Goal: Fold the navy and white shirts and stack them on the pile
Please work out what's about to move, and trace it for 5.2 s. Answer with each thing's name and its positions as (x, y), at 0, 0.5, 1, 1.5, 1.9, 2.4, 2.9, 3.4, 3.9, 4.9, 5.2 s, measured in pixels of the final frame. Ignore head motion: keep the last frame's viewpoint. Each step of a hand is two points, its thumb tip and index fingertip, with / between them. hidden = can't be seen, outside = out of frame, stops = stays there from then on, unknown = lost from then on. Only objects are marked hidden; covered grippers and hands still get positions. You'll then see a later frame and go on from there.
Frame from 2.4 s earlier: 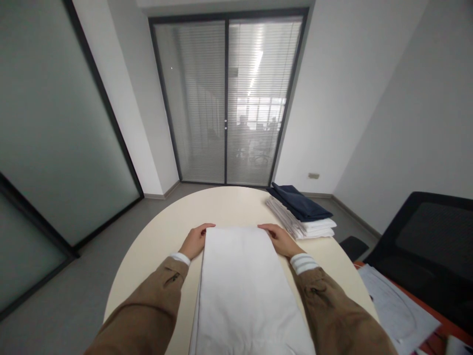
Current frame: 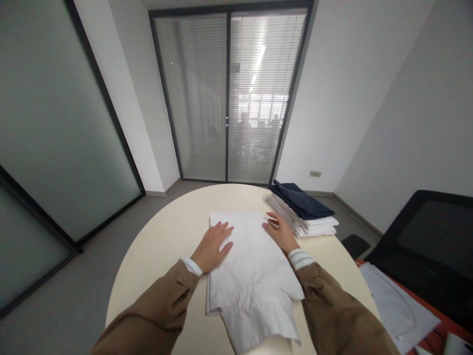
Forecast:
white shirt: (250, 274) (244, 253) (240, 241) (242, 243) (241, 233) (241, 229) stops
left hand: (229, 242)/(232, 228) (231, 245)/(231, 235) (235, 265)/(240, 244) (221, 264)/(225, 246) (222, 246)/(218, 236) (216, 239)/(215, 241) (218, 228)/(215, 225) (225, 239)/(217, 218) (222, 234)/(216, 223) (222, 245)/(216, 246) (221, 247)/(215, 249)
right hand: (263, 224)/(265, 216) (256, 241)/(255, 225) (253, 255)/(246, 238) (264, 243)/(265, 225) (263, 244)/(260, 225) (266, 226)/(262, 226) (261, 238)/(266, 214) (260, 244)/(266, 214) (262, 238)/(261, 223) (267, 249)/(265, 250) (267, 237)/(271, 242)

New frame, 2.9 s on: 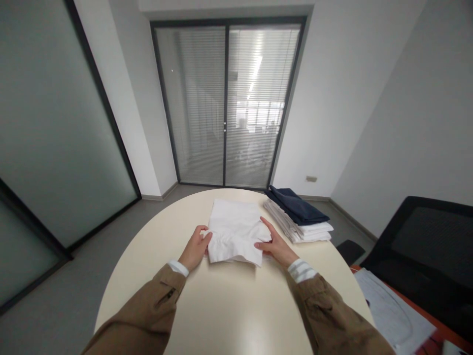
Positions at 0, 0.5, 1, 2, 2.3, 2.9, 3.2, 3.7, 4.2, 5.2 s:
white shirt: (236, 232) (236, 234) (236, 231) (238, 231) (237, 234) (233, 239) (233, 244) (231, 260) (232, 266) (234, 264)
left hand: (213, 234)/(210, 230) (220, 244)/(213, 223) (217, 239)/(211, 228) (217, 251)/(211, 252) (216, 252)/(210, 255) (214, 243)/(214, 240) (227, 260)/(227, 239) (232, 278)/(228, 258) (221, 235)/(220, 222) (212, 232)/(207, 224)
right hand: (256, 244)/(261, 219) (255, 250)/(261, 219) (257, 244)/(256, 228) (262, 254)/(260, 256) (262, 243)/(266, 248) (235, 260)/(232, 242) (233, 268)/(231, 248) (234, 248)/(237, 230) (232, 256)/(234, 236) (241, 254)/(244, 234)

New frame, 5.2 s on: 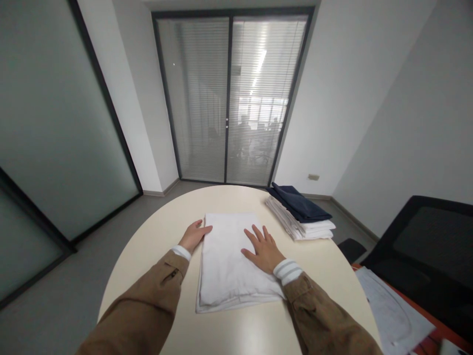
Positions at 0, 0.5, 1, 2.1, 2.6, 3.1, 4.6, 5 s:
white shirt: (235, 260) (234, 258) (238, 252) (242, 252) (244, 255) (242, 256) (237, 258) (235, 251)
left hand: (214, 228)/(209, 221) (218, 235)/(216, 220) (218, 232)/(217, 221) (216, 241)/(217, 236) (210, 236)/(205, 235) (217, 235)/(219, 228) (235, 263)/(230, 243) (236, 260)/(227, 234)
right hand: (242, 251)/(246, 230) (247, 243)/(250, 229) (258, 240)/(257, 225) (264, 241)/(260, 233) (269, 240)/(276, 242) unknown

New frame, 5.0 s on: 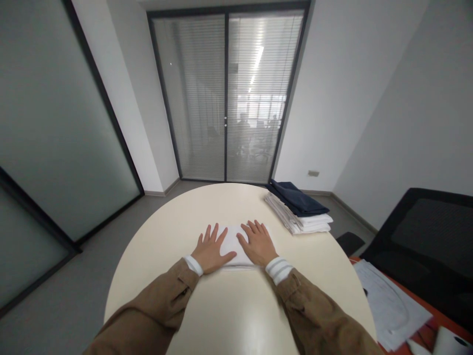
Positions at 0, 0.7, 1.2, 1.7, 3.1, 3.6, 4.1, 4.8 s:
white shirt: (235, 246) (236, 245) (237, 245) (241, 237) hidden (293, 191) (297, 195) (299, 194)
left hand: (236, 253)/(227, 229) (224, 241)/(212, 224) (226, 238)/(224, 229) (219, 226)/(220, 221) (222, 235)/(223, 226) (222, 237)/(224, 228) (223, 240)/(225, 231) (233, 241)/(232, 227)
right hand: (238, 236)/(241, 225) (246, 230)/(254, 223) (256, 225)/(264, 218) (263, 237)/(259, 225) unknown

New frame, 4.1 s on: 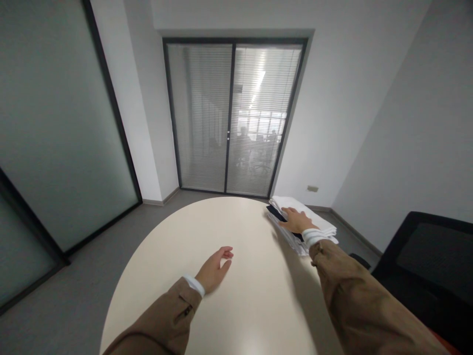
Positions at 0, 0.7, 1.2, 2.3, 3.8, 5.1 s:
white shirt: (303, 215) (306, 215) (306, 215) (306, 215) (294, 236) (350, 180)
left hand: (229, 261)/(232, 250) (239, 262)/(238, 246) unknown
right hand: (279, 221)/(282, 208) (252, 263)/(254, 246) unknown

